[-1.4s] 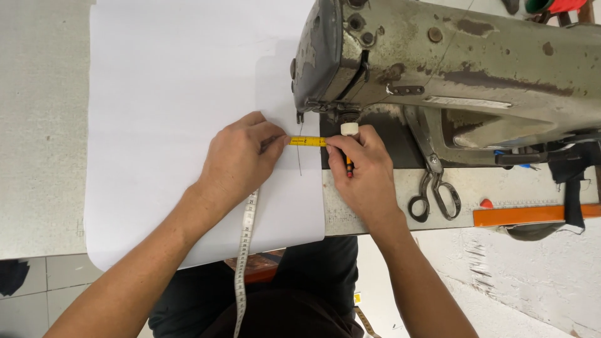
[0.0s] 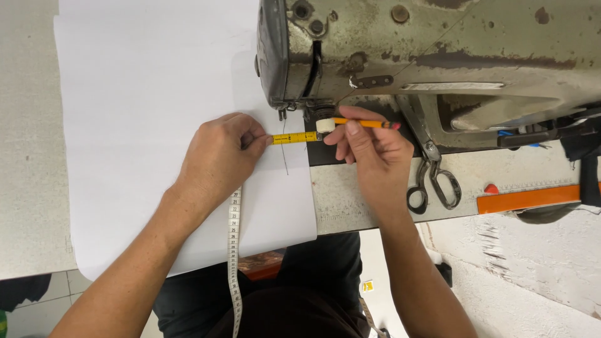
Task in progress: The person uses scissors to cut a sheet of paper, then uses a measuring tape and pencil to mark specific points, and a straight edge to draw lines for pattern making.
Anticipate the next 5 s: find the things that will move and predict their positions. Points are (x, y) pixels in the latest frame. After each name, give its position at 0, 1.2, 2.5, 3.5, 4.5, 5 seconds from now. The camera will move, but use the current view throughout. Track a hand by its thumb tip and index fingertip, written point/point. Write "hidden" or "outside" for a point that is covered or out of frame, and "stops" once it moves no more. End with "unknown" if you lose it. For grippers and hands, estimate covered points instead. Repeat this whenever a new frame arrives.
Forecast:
large white paper sheet: (169, 108) (169, 108) (169, 108) (169, 108) (169, 108) (172, 146)
yellow and white measuring tape: (234, 221) (234, 222) (231, 225) (235, 220) (235, 220) (205, 282)
yellow pencil: (366, 123) (315, 143) (314, 144) (293, 148) (309, 145) (306, 249)
left hand: (261, 139)/(260, 140) (256, 139)/(254, 137) (253, 140)/(252, 139) (255, 138)/(252, 137) (251, 129)/(248, 128) (201, 191)/(193, 168)
right hand: (351, 125)/(340, 111) (294, 143)/(285, 141) (295, 140)/(288, 132) (273, 142)/(265, 141) (280, 150)/(273, 159) (300, 240)/(277, 231)

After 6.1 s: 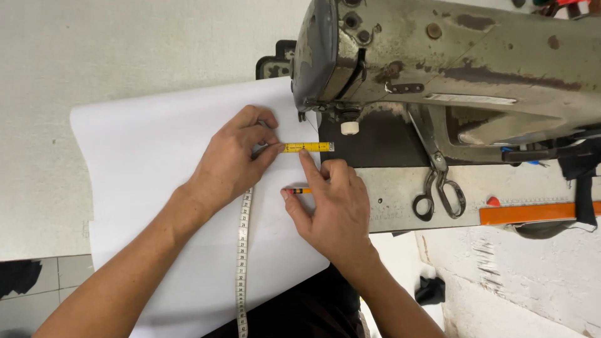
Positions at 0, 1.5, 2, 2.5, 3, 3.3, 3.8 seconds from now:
yellow pencil: (302, 191) (351, 156) (333, 153) (328, 152) (335, 173) stops
right hand: (287, 191)/(305, 154) (353, 143)/(321, 146) (309, 145)/(302, 146) (305, 143)/(299, 146) (320, 157)/(309, 143) (315, 162)/(305, 144) (314, 161)/(306, 144)

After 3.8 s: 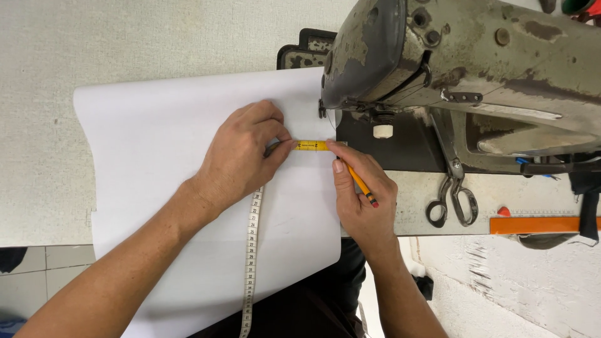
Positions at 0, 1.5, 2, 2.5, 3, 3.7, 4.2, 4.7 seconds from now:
large white paper sheet: (216, 242) (216, 242) (216, 242) (172, 163) (178, 170) (187, 176) stops
yellow pencil: (358, 180) (325, 160) (367, 185) (344, 223) (323, 258) (359, 186) stops
left hand: (289, 141)/(282, 141) (284, 142)/(275, 142) (283, 141)/(276, 142) (272, 123)/(272, 124) (287, 127)/(285, 131) (291, 141)/(286, 139) stops
right hand: (339, 163)/(331, 145) (301, 152)/(293, 148) (316, 192)/(309, 197) (253, 284)/(245, 269) (308, 249)/(298, 238) (340, 179)/(340, 160) (346, 179)/(339, 167) (348, 179)/(340, 165)

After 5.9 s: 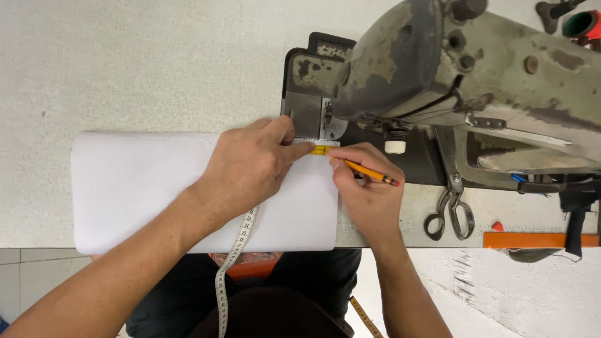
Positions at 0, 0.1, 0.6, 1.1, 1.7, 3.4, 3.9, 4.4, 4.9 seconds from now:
large white paper sheet: (183, 178) (183, 178) (183, 178) (183, 178) (183, 178) hidden hidden (166, 112) (155, 137)
yellow and white measuring tape: (242, 237) (245, 238) (247, 239) (241, 232) (239, 230) hidden hidden (180, 286) (180, 286)
yellow pencil: (364, 170) (359, 171) (355, 170) (367, 172) (367, 173) (537, 278) outside (498, 236) (277, 279)
black straight edge: hidden hidden hidden hidden hidden outside outside (514, 197) (167, 245)
left hand: (290, 152)/(306, 147) (289, 152)/(304, 146) (289, 151)/(303, 146) (290, 149)/(290, 142) (287, 147)/(286, 145) unknown
right hand: (334, 159)/(329, 152) (333, 160)/(326, 153) (330, 160)/(323, 156) (341, 158)/(333, 151) (340, 159)/(333, 150) (521, 256)/(518, 239) outside (535, 266)/(536, 261) (257, 263)/(260, 272)

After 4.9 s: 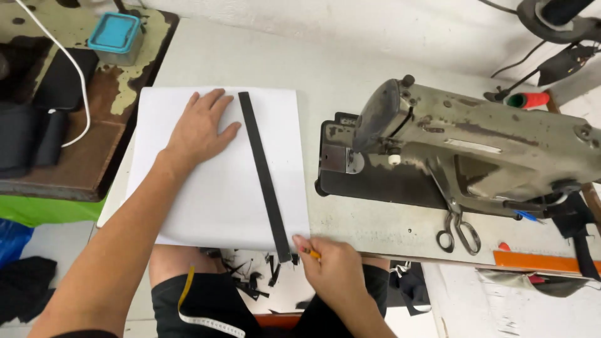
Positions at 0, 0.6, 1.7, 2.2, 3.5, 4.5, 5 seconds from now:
large white paper sheet: (224, 174) (208, 166) stops
yellow pencil: (314, 253) (332, 187) (288, 65) (289, 66) (288, 183) (277, 144) (273, 69)
black straight edge: (265, 177) (274, 141) (262, 123) (263, 123) (264, 127) (236, 133) (233, 128)
left hand: (237, 121)/(231, 94) (281, 124)/(279, 95) (270, 129)/(270, 87) (269, 132)/(270, 86) (270, 134)/(270, 88) (245, 132)/(243, 90) (247, 134)/(243, 90)
right hand: (299, 237)/(300, 251) (315, 181)/(298, 188) (283, 64)/(278, 65) (283, 63)/(278, 65) (278, 180)/(271, 178) (274, 158)/(266, 148) (264, 65)/(262, 63)

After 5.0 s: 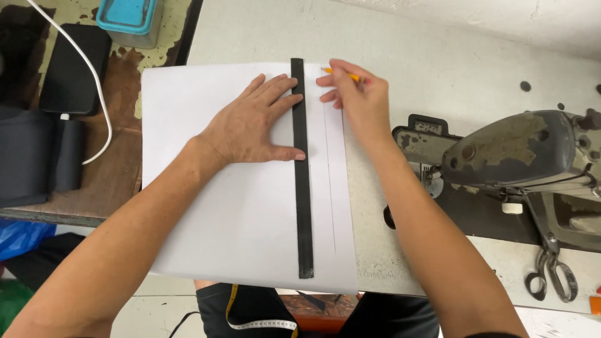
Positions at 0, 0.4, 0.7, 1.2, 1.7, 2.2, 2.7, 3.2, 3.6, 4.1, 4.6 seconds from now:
large white paper sheet: (249, 180) (249, 180) (249, 180) (249, 180) (249, 180) (249, 180) (254, 151) (261, 182) (259, 158) (250, 199) (248, 151)
yellow pencil: (344, 74) (331, 61) (328, 60) (330, 61) (326, 89) (340, 243) (346, 80) (368, 158) (355, 180) (371, 103) (367, 114)
black straight edge: (301, 169) (302, 168) (302, 166) (302, 168) (301, 167) (302, 165) (306, 145) (315, 180) (315, 149) (310, 196) (332, 225)
left hand: (306, 159)/(298, 97) (303, 160)/(298, 97) (302, 159)/(299, 97) (303, 161)/(298, 97) (302, 162)/(298, 96) (301, 162)/(298, 98) (308, 140)/(305, 75) (320, 175)/(318, 111) (316, 149)/(313, 88) (312, 194)/(311, 127) (334, 219)/(338, 162)
right hand: (335, 70)/(328, 64) (320, 60)/(312, 60) (316, 61)/(308, 61) (320, 58)/(312, 59) (316, 88)/(307, 89) (327, 243)/(317, 243) (335, 103)/(331, 86) (354, 172)/(352, 138) (342, 207)/(338, 180) (352, 129)/(357, 101) (353, 139)/(354, 119)

